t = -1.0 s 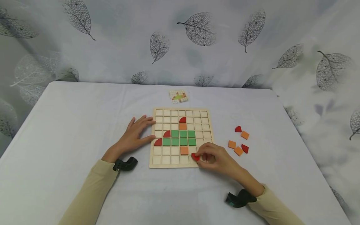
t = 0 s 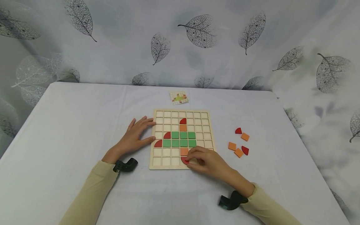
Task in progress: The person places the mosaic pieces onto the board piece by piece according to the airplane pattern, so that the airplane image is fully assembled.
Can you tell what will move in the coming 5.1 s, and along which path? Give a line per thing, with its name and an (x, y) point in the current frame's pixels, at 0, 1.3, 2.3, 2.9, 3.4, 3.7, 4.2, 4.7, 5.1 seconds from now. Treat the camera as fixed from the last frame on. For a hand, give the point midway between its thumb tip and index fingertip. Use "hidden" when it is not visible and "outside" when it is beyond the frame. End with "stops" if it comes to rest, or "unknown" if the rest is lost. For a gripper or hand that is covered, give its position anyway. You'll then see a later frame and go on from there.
right hand: (189, 165) (195, 166) (213, 161) (223, 158) (230, 152) (234, 150) (232, 151) (231, 151) (229, 150)

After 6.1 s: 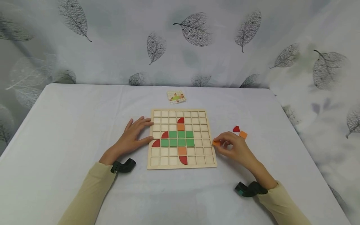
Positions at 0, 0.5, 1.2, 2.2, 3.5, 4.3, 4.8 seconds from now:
orange square tile: (216, 144) (210, 142) (204, 138) (197, 135) stops
right hand: (218, 145) (210, 143) (205, 139) (199, 137) (208, 138) (219, 140) (224, 143)

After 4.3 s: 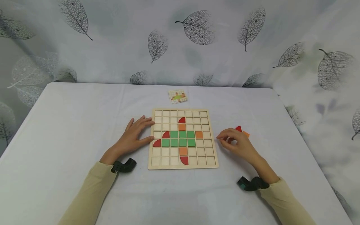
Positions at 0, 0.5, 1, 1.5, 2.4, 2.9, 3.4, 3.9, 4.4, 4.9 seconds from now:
orange square tile: hidden hidden (240, 152) (240, 152) (240, 150) (238, 149) (236, 148) (232, 146) (227, 144) (222, 143)
right hand: (221, 141) (226, 144) (234, 146) (238, 152) (239, 152) (238, 151) (236, 150) (232, 148) (226, 147) (222, 145)

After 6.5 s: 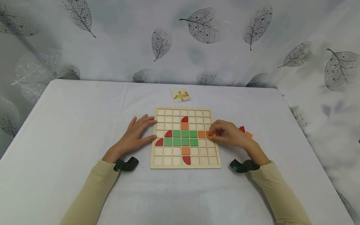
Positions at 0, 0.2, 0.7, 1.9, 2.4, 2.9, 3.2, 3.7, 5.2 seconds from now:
right hand: (211, 137) (212, 138) (212, 138) (228, 140) (236, 139) (241, 138) (244, 138) (248, 139) (249, 139)

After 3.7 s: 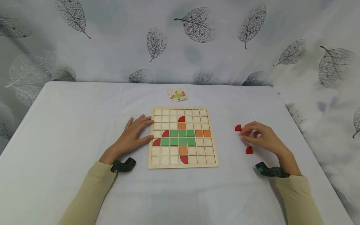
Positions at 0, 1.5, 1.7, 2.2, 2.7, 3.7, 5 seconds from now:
orange square tile: (246, 134) (245, 136) (243, 136) (239, 138) (233, 138) (220, 139) (208, 142)
right hand: (244, 137) (245, 137) (245, 138) (240, 139) (234, 140) (221, 141) (209, 144)

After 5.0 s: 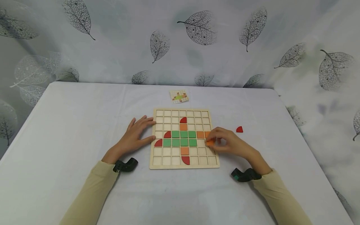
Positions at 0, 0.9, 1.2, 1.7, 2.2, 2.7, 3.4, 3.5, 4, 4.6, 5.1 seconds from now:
orange square tile: (210, 143) (201, 142) stops
right hand: (211, 145) (203, 147) (204, 147) (205, 149) (212, 147) (218, 143) (229, 137) (230, 137) (236, 135) (239, 133) (240, 132)

